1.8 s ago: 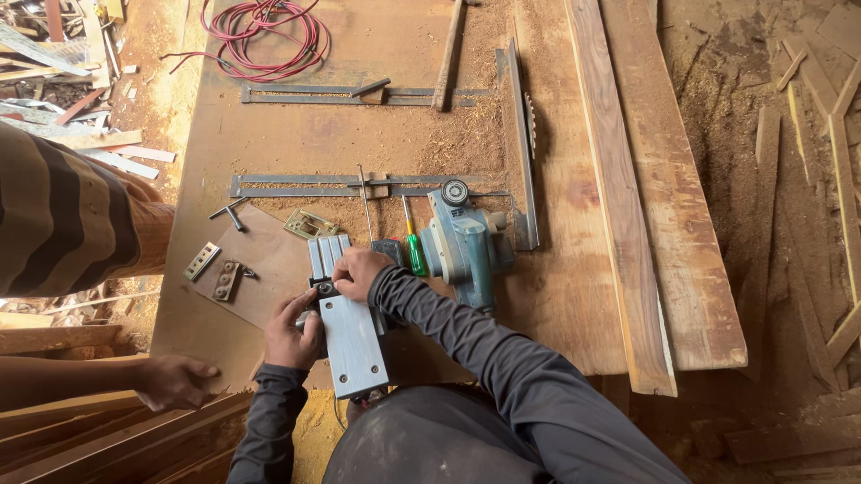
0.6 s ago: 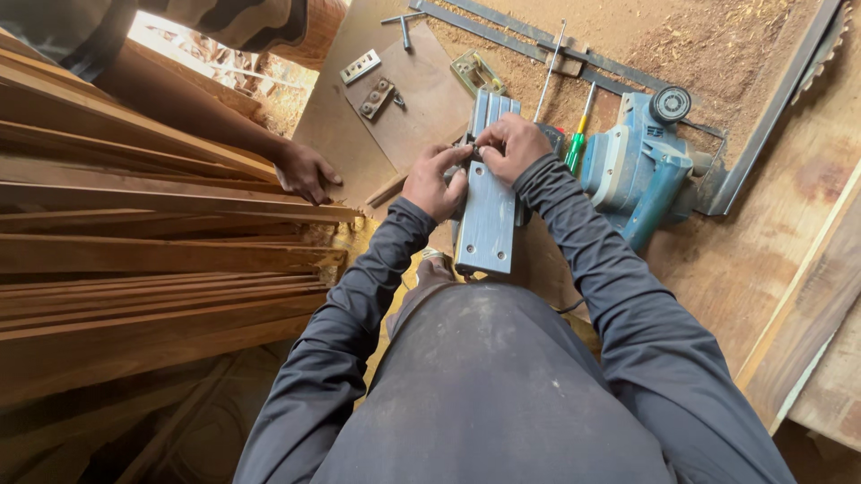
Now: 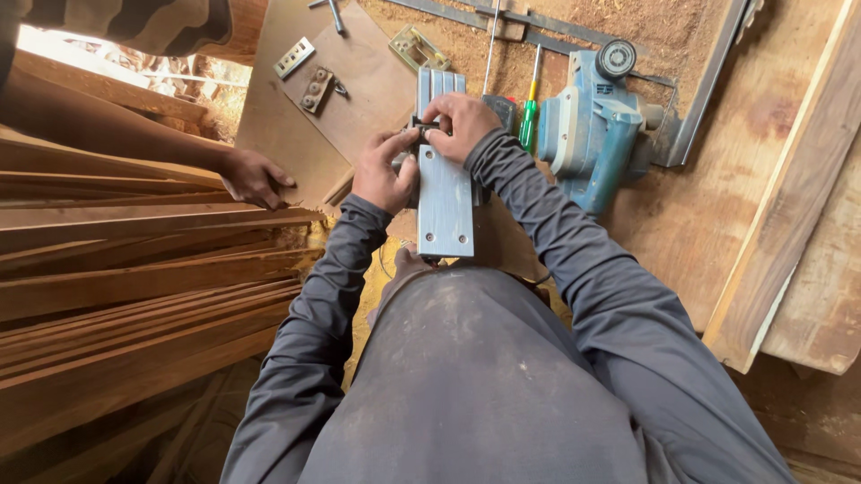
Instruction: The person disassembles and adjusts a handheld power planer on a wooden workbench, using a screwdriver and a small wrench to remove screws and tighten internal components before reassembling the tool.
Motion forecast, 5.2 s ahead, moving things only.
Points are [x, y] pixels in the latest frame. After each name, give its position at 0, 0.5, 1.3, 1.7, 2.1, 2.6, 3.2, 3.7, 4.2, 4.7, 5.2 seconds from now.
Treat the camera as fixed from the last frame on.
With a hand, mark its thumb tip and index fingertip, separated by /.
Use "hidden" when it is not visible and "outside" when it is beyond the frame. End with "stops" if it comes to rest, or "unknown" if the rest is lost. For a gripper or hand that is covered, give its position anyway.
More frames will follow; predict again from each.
small power planer with silver sole plate: [443, 161] [443, 161] [431, 177] [413, 180] [415, 189] [424, 195] [424, 195] [417, 188] stops
metal T-handle socket wrench: [334, 12] [334, 12] [334, 12] [334, 12] [334, 12] [326, 3] [482, 112] [519, 167] [501, 164] [493, 168] [493, 170]
left hand: [409, 159]/[413, 132] [411, 161]/[367, 125] [417, 186]/[393, 155] [407, 190]/[370, 160] [375, 177]/[340, 156] [349, 27]/[321, 17] [452, 116]/[462, 114] [445, 176]/[450, 155] [443, 187]/[441, 158] stops
right hand: [431, 134]/[437, 127] [425, 130]/[439, 131] [638, 184]/[644, 164] [644, 234]/[658, 224] [647, 236]/[663, 230] [628, 294]/[648, 284] [512, 172]/[540, 145] [520, 164]/[521, 159] [495, 169]/[500, 163] [489, 171]/[488, 166] [488, 164]/[504, 135]

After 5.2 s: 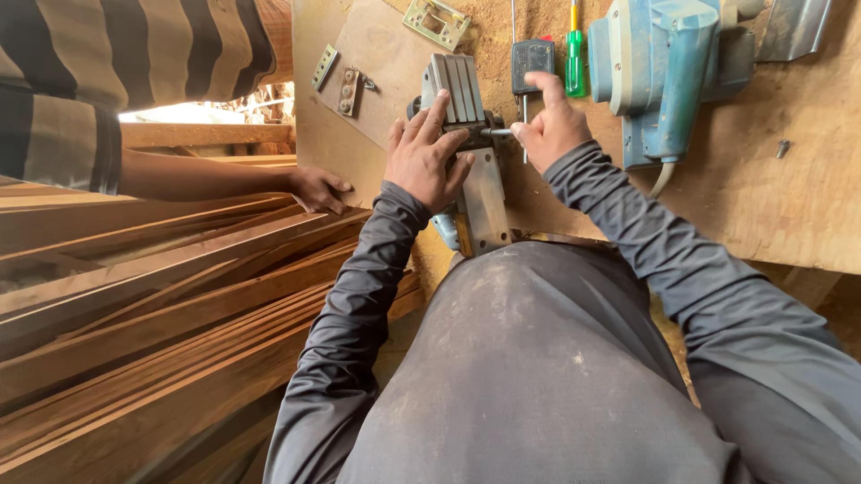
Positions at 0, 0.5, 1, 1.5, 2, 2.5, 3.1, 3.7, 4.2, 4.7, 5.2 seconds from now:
small power planer with silver sole plate: [467, 155] [465, 156] [485, 138] [476, 148] [474, 152] [476, 153] [489, 139] [489, 139] [489, 140] [475, 151] [473, 156]
metal T-handle socket wrench: [513, 132] [502, 136] [503, 121] [484, 131] [502, 131] [502, 138] [482, 132] [493, 135] [496, 133] [492, 139] [500, 141]
left hand: [468, 159]/[463, 134] [464, 162]/[459, 139] [473, 154]/[465, 129] [465, 160]/[458, 133] [466, 163]/[460, 138] [466, 163]/[462, 139] [463, 157]/[458, 133] [464, 162]/[458, 139] [463, 161]/[458, 138] [455, 166]/[460, 138] [454, 171]/[458, 142]
right hand: [517, 123]/[530, 84] [525, 138]/[524, 132] [531, 109]/[526, 105] [525, 128]/[509, 119] [526, 123]/[516, 108] [514, 122]/[521, 98] [521, 124]/[503, 113] [528, 128]/[508, 110] [517, 123]/[514, 95] [526, 143]/[515, 129] [519, 126]/[511, 125]

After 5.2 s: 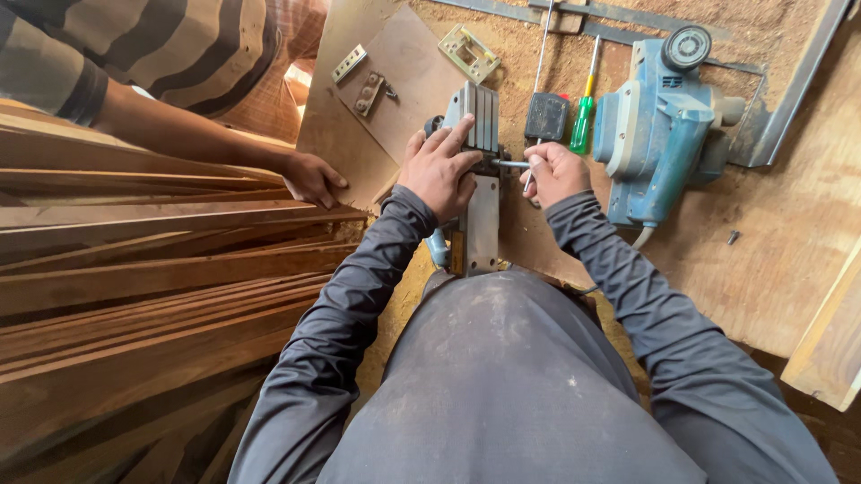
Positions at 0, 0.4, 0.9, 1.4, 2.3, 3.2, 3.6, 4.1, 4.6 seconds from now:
metal T-handle socket wrench: [519, 164] [515, 163] [519, 159] [522, 165] [516, 165] [512, 165] [507, 171] [502, 161] [511, 157]
right hand: [532, 156]/[524, 154] [525, 163]/[524, 156] [537, 167]/[527, 150] [535, 161]/[525, 152] [535, 167]/[524, 145] [520, 173]/[517, 157] [515, 175]/[508, 164] [513, 153]/[511, 162] [522, 155]/[517, 153]

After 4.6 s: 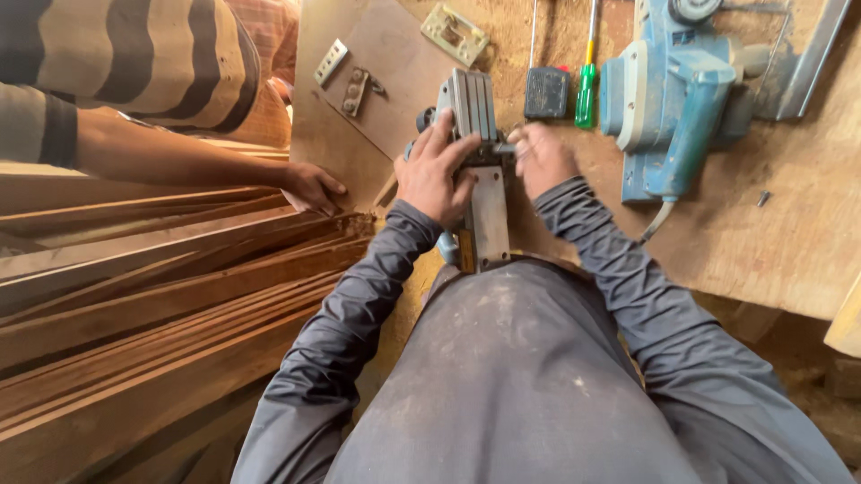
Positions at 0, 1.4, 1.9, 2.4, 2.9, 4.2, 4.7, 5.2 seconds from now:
metal T-handle socket wrench: [510, 148] [498, 153] [488, 153] [506, 160] [493, 156] [510, 154] [519, 168] [515, 144]
left hand: [466, 180]/[473, 140] [458, 167]/[463, 151] [460, 175]/[465, 161] [457, 176]/[468, 144] [460, 180]/[467, 165] [455, 176]/[462, 146] [458, 178]/[463, 155] [456, 179]/[462, 154]
right hand: [521, 145]/[516, 143] [510, 163]/[495, 159] [515, 159]/[500, 150] [512, 159]/[531, 110] [503, 162]/[507, 150] [538, 176]/[511, 149] [511, 155]/[513, 146] [513, 158]/[520, 139]

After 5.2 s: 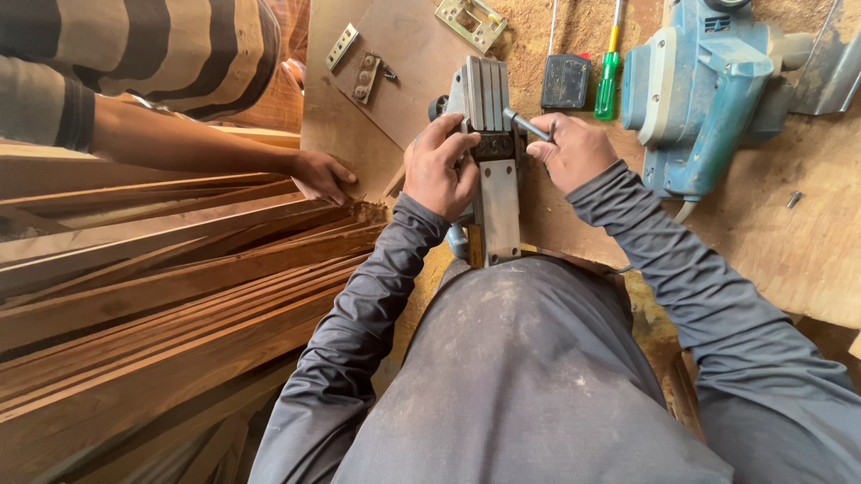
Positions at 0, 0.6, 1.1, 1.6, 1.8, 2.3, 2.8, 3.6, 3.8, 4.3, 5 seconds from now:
metal T-handle socket wrench: [530, 128] [501, 143] [499, 147] [520, 127] [507, 142] [493, 143] [511, 136] [497, 154] [517, 138] [516, 139] [501, 154]
left hand: [467, 163]/[474, 138] [467, 163]/[474, 139] [468, 165]/[473, 142] [468, 162]/[472, 136] [469, 164]/[473, 139] [466, 163]/[473, 139] [467, 162]/[474, 139] [473, 163]/[476, 142] [471, 158]/[473, 136] [460, 164]/[423, 93] [465, 169]/[475, 142]
right hand: [527, 142]/[536, 122] [515, 149]/[510, 134] [525, 149]/[508, 136] [533, 124]/[525, 126] [520, 147]/[514, 136] [515, 156]/[499, 144] [527, 140]/[517, 131] [526, 158]/[504, 148] [523, 133]/[512, 128] [530, 136]/[522, 127] [522, 157]/[501, 145]

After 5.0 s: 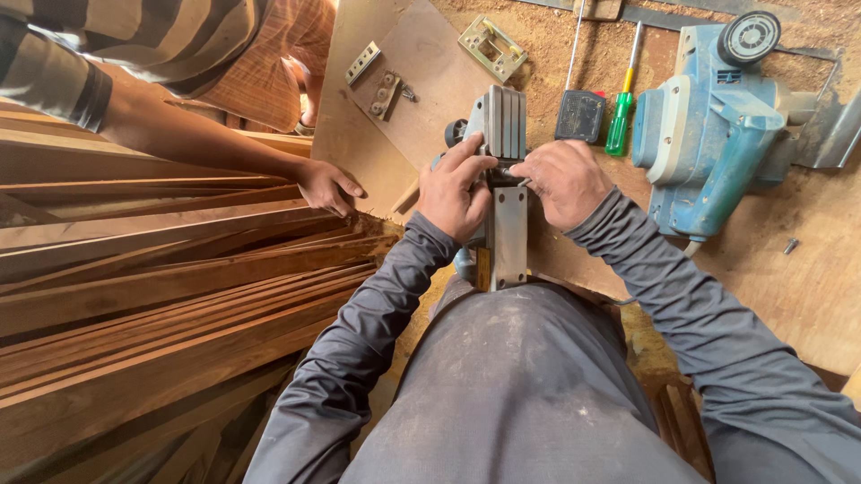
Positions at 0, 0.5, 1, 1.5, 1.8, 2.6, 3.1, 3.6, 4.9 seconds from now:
right hand: [536, 183]/[518, 169] [540, 182]/[501, 175] [531, 177]/[518, 159] [535, 183]/[513, 168] [529, 183]/[512, 177] [532, 174]/[523, 167] [525, 190]/[512, 175] [519, 181]/[513, 169] [516, 195]/[504, 178]

